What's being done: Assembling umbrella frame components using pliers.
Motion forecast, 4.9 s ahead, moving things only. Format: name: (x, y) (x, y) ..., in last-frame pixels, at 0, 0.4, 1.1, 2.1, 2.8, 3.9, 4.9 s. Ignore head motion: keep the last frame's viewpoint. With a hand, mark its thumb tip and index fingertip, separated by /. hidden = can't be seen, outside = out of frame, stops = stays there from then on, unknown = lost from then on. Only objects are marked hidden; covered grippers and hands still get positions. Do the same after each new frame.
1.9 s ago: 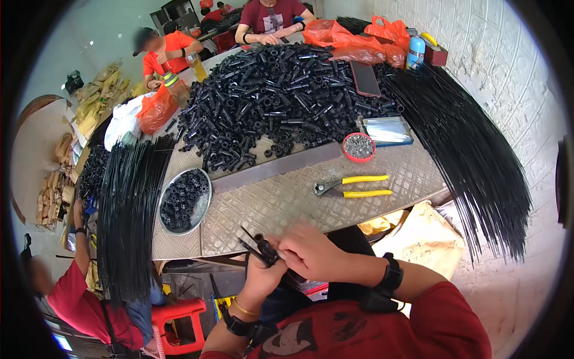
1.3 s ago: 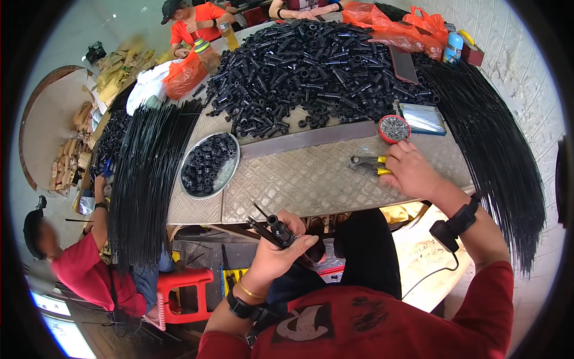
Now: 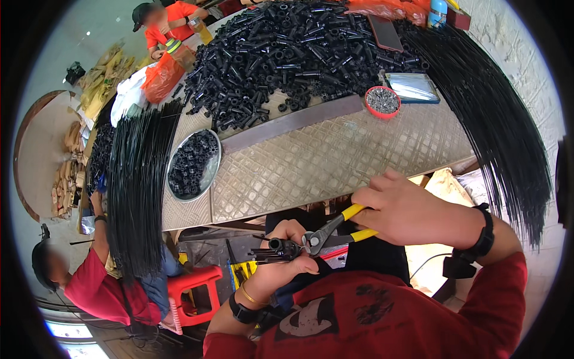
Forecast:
yellow-handled pliers: (342, 230) (359, 266) (357, 254) (351, 253) (353, 251) (315, 219) (321, 221)
black umbrella rib assembly: (282, 250) (292, 268) (300, 241) (296, 245) (295, 243) (250, 225) (257, 217)
left hand: (321, 269)/(296, 247) (332, 284)/(318, 256) (330, 261)/(322, 233) (330, 266)/(324, 243) (328, 264)/(324, 244) (232, 227)/(279, 211) (253, 225)/(285, 199)
right hand: (371, 224)/(369, 217) (381, 275)/(361, 279) (381, 266)/(358, 254) (375, 263)/(364, 267) (374, 259)/(364, 265) (341, 213)/(330, 200) (346, 233)/(345, 222)

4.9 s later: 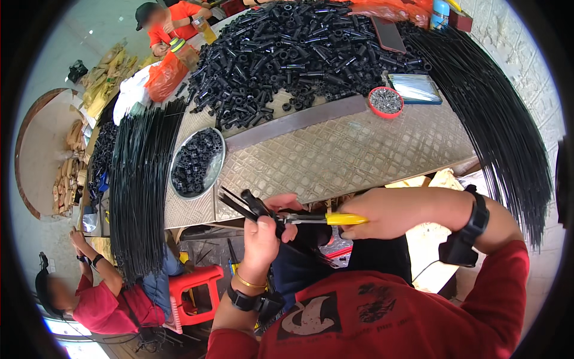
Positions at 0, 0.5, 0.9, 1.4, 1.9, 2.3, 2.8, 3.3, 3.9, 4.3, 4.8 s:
yellow-handled pliers: (326, 219) (313, 238) (332, 229) (340, 231) (330, 224) (338, 247) (339, 244) (338, 251) (341, 247) (341, 231) (345, 228)
black umbrella rib assembly: (263, 214) (249, 242) (270, 232) (276, 224) (270, 223) (280, 222) (284, 223) (282, 229) (281, 225) (279, 222) (282, 218)
left hand: (259, 221)/(291, 196) (300, 258)/(286, 233) (314, 256)/(301, 226) (315, 252)/(307, 212) (299, 235)/(301, 215) (269, 234)/(312, 222) (273, 234)/(316, 222) (273, 243)/(315, 228) (273, 236)/(314, 219) (271, 235)/(308, 217) (276, 231)/(309, 216)
right hand: (351, 231)/(350, 220) (349, 255)/(324, 223) (359, 257)/(334, 218) (367, 245)/(349, 225) (365, 242)/(338, 212) (354, 254)/(358, 268) (356, 247)/(358, 258) (356, 251)/(360, 269) (353, 255)/(352, 265) (369, 243)/(364, 235) (378, 237)/(373, 228)

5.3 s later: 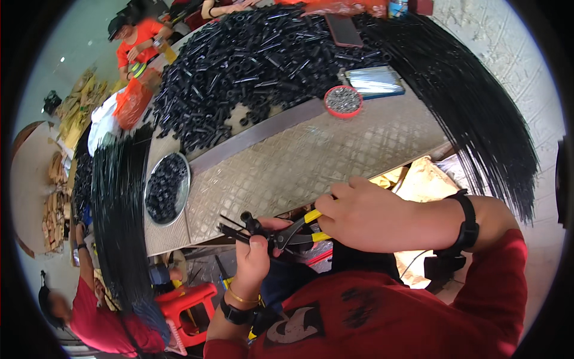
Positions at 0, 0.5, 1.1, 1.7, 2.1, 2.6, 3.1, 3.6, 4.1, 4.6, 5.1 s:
yellow-handled pliers: (308, 230) (332, 95) (330, 90) (299, 157) (290, 156) (286, 157) (283, 177) (280, 192) (285, 194) (286, 194) (282, 206)
black umbrella rib assembly: (258, 233) (215, 217) (221, 216) (278, 230) (269, 226) (277, 224) (261, 234) (270, 234) stops
left hand: (252, 241)/(281, 223) (186, 223)/(238, 188) (197, 220)/(247, 195) (270, 246)/(299, 188) (262, 237)/(286, 185) (279, 227)/(279, 187) (243, 243)/(269, 190) (255, 235)/(267, 193) (262, 230)/(272, 195) stops
right hand: (342, 228)/(340, 220) (354, 106)/(348, 98) (352, 102)/(346, 93) (311, 187)/(306, 193) (292, 183)/(289, 188) (285, 185)/(285, 185) (287, 203)/(286, 209) (284, 221)/(286, 226) (286, 222)/(287, 224) (288, 221)/(286, 227) (287, 233)/(283, 228)

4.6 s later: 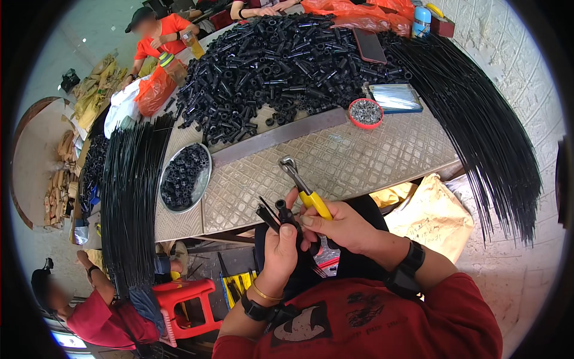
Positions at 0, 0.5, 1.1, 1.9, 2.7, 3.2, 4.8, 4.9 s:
yellow-handled pliers: (307, 193) (301, 203) (293, 214) (319, 243) (311, 236) (306, 236) (337, 166) (337, 166)
black umbrella rib assembly: (291, 229) (289, 227) (276, 237) (262, 249) (257, 245) (253, 243) (300, 246) (302, 247)
left hand: (284, 224)/(293, 194) (286, 225)/(293, 196) (301, 256)/(294, 198) (303, 263)/(284, 236) (299, 255)/(280, 233) (293, 253)/(274, 232) (294, 254)/(292, 230) (294, 256)/(292, 232)
right hand: (306, 218)/(303, 224) (304, 230)/(300, 224) (301, 246)/(295, 224) (345, 253)/(336, 243) (337, 241)/(329, 229) (329, 244)/(316, 230) (310, 264)/(319, 257) (307, 265)/(317, 259)

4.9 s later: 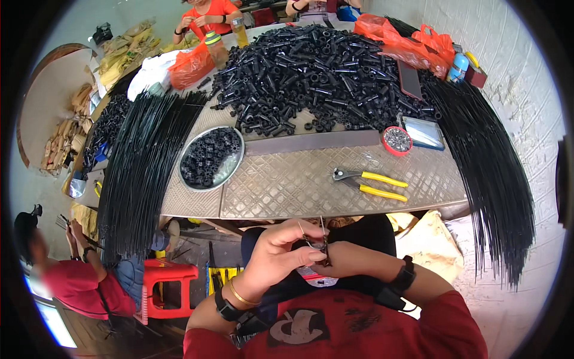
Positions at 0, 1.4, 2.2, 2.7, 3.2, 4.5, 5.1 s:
black umbrella rib assembly: (320, 250) (316, 239) (303, 240) (300, 237) (300, 233) (302, 245) (301, 262)
round black plastic notch cap: hidden hidden (251, 186) (272, 200) (270, 202) (276, 220) (283, 248)
left hand: (319, 255)/(323, 232) (263, 204)/(258, 192) (243, 180)/(251, 174) (263, 191)/(272, 189) (261, 195)/(267, 191) (279, 237)/(280, 210) (285, 263)/(287, 221)
right hand: (316, 270)/(324, 266) (318, 243)/(309, 243) (293, 236)/(296, 247) (291, 226)/(292, 239) (290, 229)/(293, 240) (291, 238)/(289, 244) (294, 262)/(290, 267)

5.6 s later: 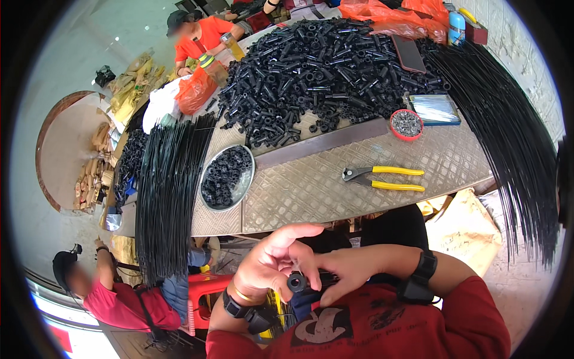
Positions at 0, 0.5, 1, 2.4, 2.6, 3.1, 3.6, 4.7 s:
yellow-handled pliers: (378, 178) (378, 178) (378, 178) (373, 179) (373, 175) (344, 215) (341, 219) (347, 250)
black umbrella rib assembly: (320, 279) (308, 264) (305, 265) (315, 261) (311, 258) stops
round black plastic notch cap: (296, 282) (287, 258) (286, 260) (302, 256) (295, 241) (291, 234) (294, 242) (291, 249)
left hand: (290, 304)/(319, 228) (297, 274)/(298, 244) (304, 275)/(299, 255) (298, 262)/(328, 245) (280, 237)/(317, 232) (271, 220)/(308, 226) (275, 229)/(304, 235) (325, 272)/(320, 238)
right hand: (318, 301)/(301, 280) (298, 285)/(317, 289) (298, 285)/(311, 286) (380, 196)/(384, 182) (385, 193)/(389, 179) (368, 208)/(356, 196) (367, 213)/(359, 202) (377, 263)/(350, 244)

